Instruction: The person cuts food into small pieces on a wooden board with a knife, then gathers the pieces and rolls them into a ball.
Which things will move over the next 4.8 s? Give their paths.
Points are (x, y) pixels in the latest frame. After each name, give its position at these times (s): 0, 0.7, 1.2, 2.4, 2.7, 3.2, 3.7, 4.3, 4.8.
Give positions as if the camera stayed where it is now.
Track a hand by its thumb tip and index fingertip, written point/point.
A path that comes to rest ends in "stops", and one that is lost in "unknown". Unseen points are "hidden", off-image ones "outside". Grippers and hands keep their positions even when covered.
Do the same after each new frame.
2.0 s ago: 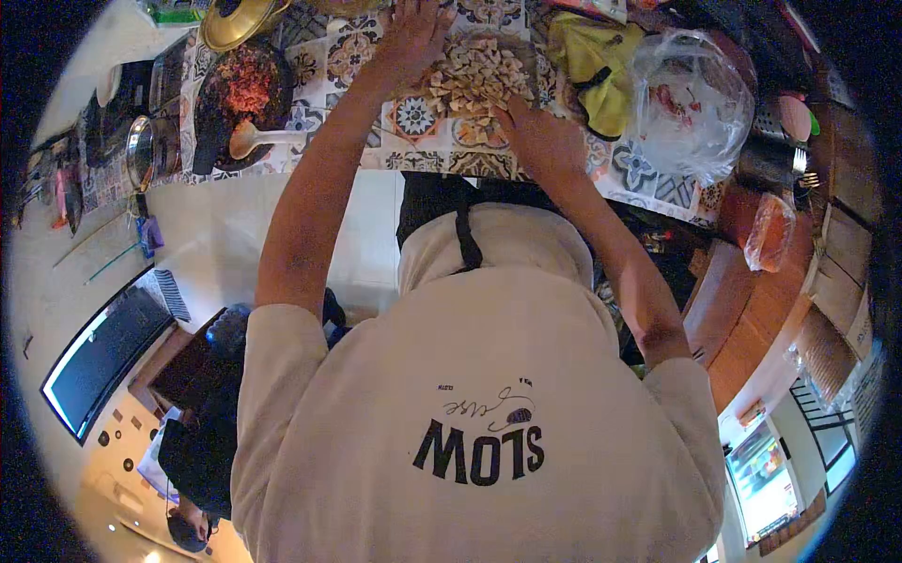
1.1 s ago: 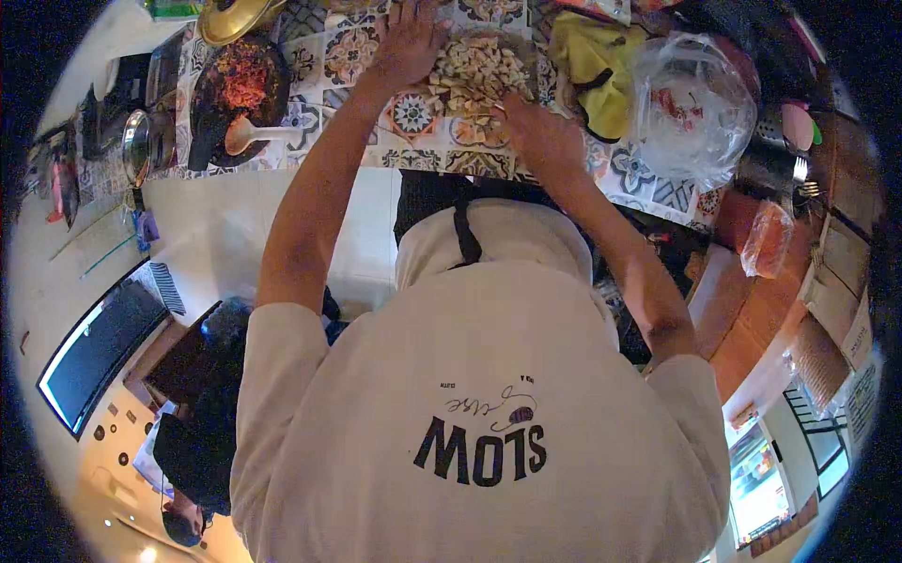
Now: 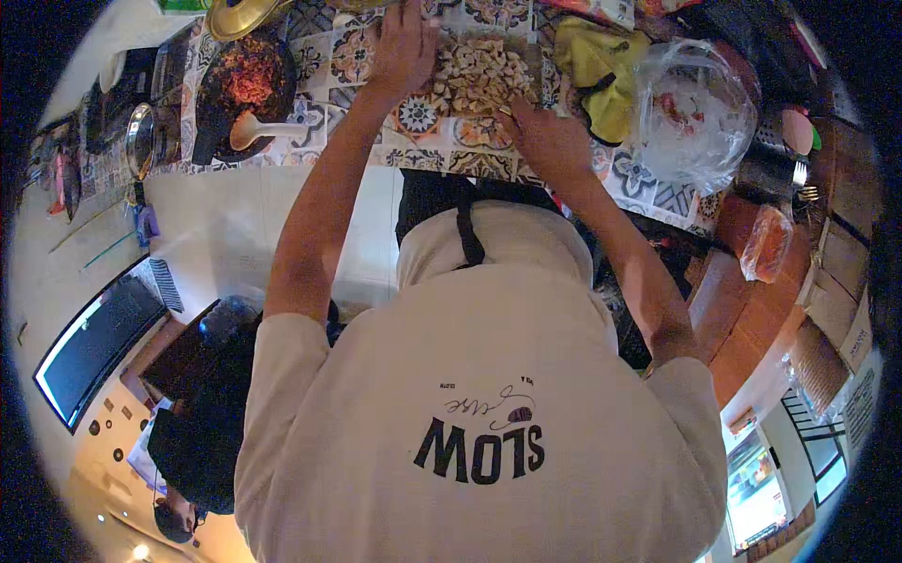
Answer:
kitchen knife with black handle: (488, 103) (500, 101) (500, 94) (499, 106) (496, 101) (497, 106) (506, 86) (513, 64) (515, 52)
left hand: (429, 24)/outside (436, 22)/outside (443, 29)/outside (441, 55)/(422, 18) (438, 52)/(412, 12) (451, 55)/(427, 15) (447, 35)/outside (464, 27)/outside (467, 27)/outside
right hand: (501, 119)/(525, 118) (508, 119)/(529, 109) (511, 116)/(528, 101) (514, 112)/(531, 100) (512, 108)/(540, 101) (512, 117)/(531, 99) (529, 96)/(557, 93) (524, 87)/(546, 79) (522, 75)/(549, 70)

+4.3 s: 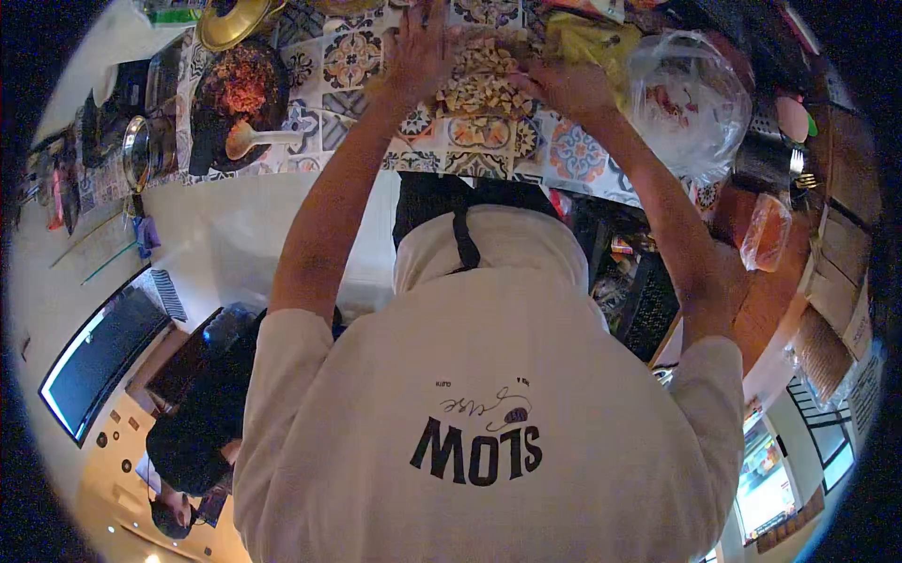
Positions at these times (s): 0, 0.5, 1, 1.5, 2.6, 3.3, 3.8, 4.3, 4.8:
kitchen knife with black handle: (505, 62) (506, 51) (505, 43) (504, 39) (513, 70) (515, 78) (515, 68) (519, 78) (508, 98)
left hand: (454, 28)/outside (457, 27)/outside (457, 15)/outside (450, 13)/outside (469, 26)/outside (472, 34)/outside (487, 15)/outside (484, 32)/outside (471, 51)/(460, 6)
right hand: (516, 85)/(538, 76) (514, 74)/(541, 67) (510, 64)/(540, 61) (509, 53)/(533, 47) (520, 85)/(548, 82) (528, 95)/(554, 90) (528, 82)/(551, 78) (530, 90)/(559, 92) (523, 109)/(541, 102)

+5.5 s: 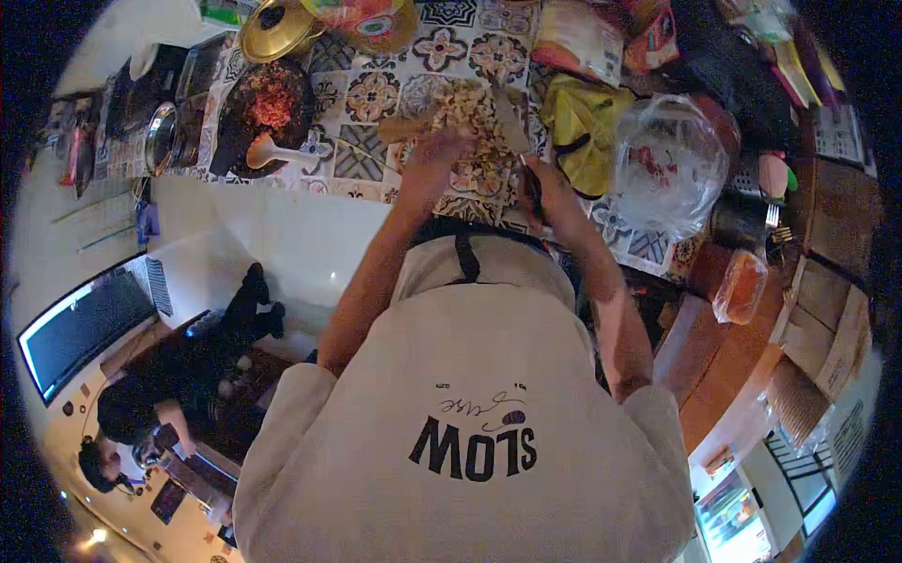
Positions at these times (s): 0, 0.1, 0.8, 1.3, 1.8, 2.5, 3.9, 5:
kitchen knife with black handle: (516, 138) (506, 143) (502, 171) (502, 164) (517, 155) (568, 133) stops
left hand: (464, 138)/(458, 131) (488, 162)/(478, 155) (491, 158)/(488, 160) (495, 164)/(489, 162) (465, 139)/(456, 132) (446, 131)/(441, 120) (477, 202)/(477, 158) (468, 193)/(463, 153)
right hand: (530, 157)/(523, 187) (522, 162)/(510, 191) (518, 192)/(511, 219) (516, 185)/(511, 212) (525, 184)/(520, 199) (562, 171)/(580, 148) (514, 195)/(510, 172) (491, 208)/(481, 186)

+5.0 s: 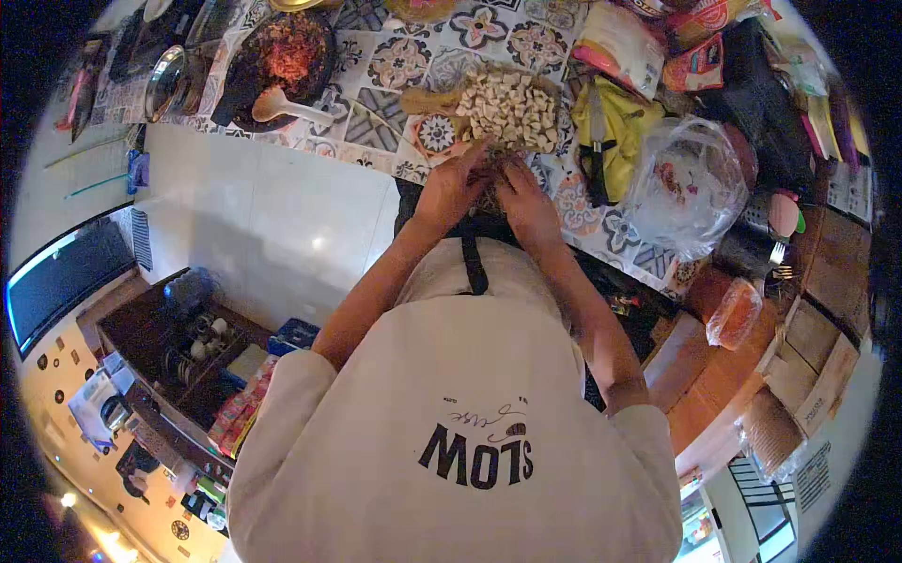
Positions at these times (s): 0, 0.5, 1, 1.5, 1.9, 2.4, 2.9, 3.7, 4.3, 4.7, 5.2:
left hand: (487, 178)/(491, 136) (493, 177)/(484, 152) (494, 190)/(493, 156) (495, 194)/(497, 165) (485, 193)/(489, 172) (487, 188)/(486, 174) (487, 181)/(489, 170) (490, 168)/(491, 155) (460, 78)/(457, 65) (496, 97)/(492, 60) (518, 117)/(502, 60)
right hand: (507, 197)/(500, 173) (504, 192)/(502, 172) (534, 176)/(531, 161) (557, 187)/(554, 167) (515, 191)/(511, 165) (507, 200)/(500, 178) (503, 192)/(502, 174) (505, 173)/(508, 156) (532, 113)/(559, 84) (491, 119)/(531, 79) (506, 91)/(510, 78)

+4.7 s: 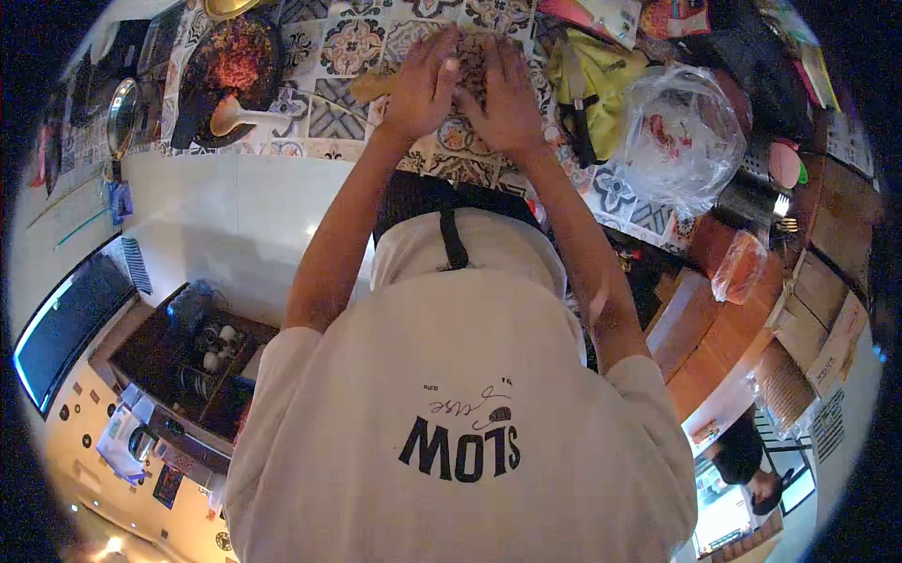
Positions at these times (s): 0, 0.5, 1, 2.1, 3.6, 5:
pile of chopped pale food pieces: (471, 70) (465, 69) (471, 74) (446, 108) hidden hidden
left hand: (458, 66)/(449, 27) (486, 83)/(460, 25) (442, 54)/(436, 17) (222, 111)/(311, 21) (266, 357)/(267, 350) (247, 390)/(254, 387)
right hand: (457, 90)/(496, 41) (469, 58)/(472, 43) (510, 43)/(489, 43) (441, 114)/outside (314, 183)/(318, 173) (217, 342)/(220, 334)

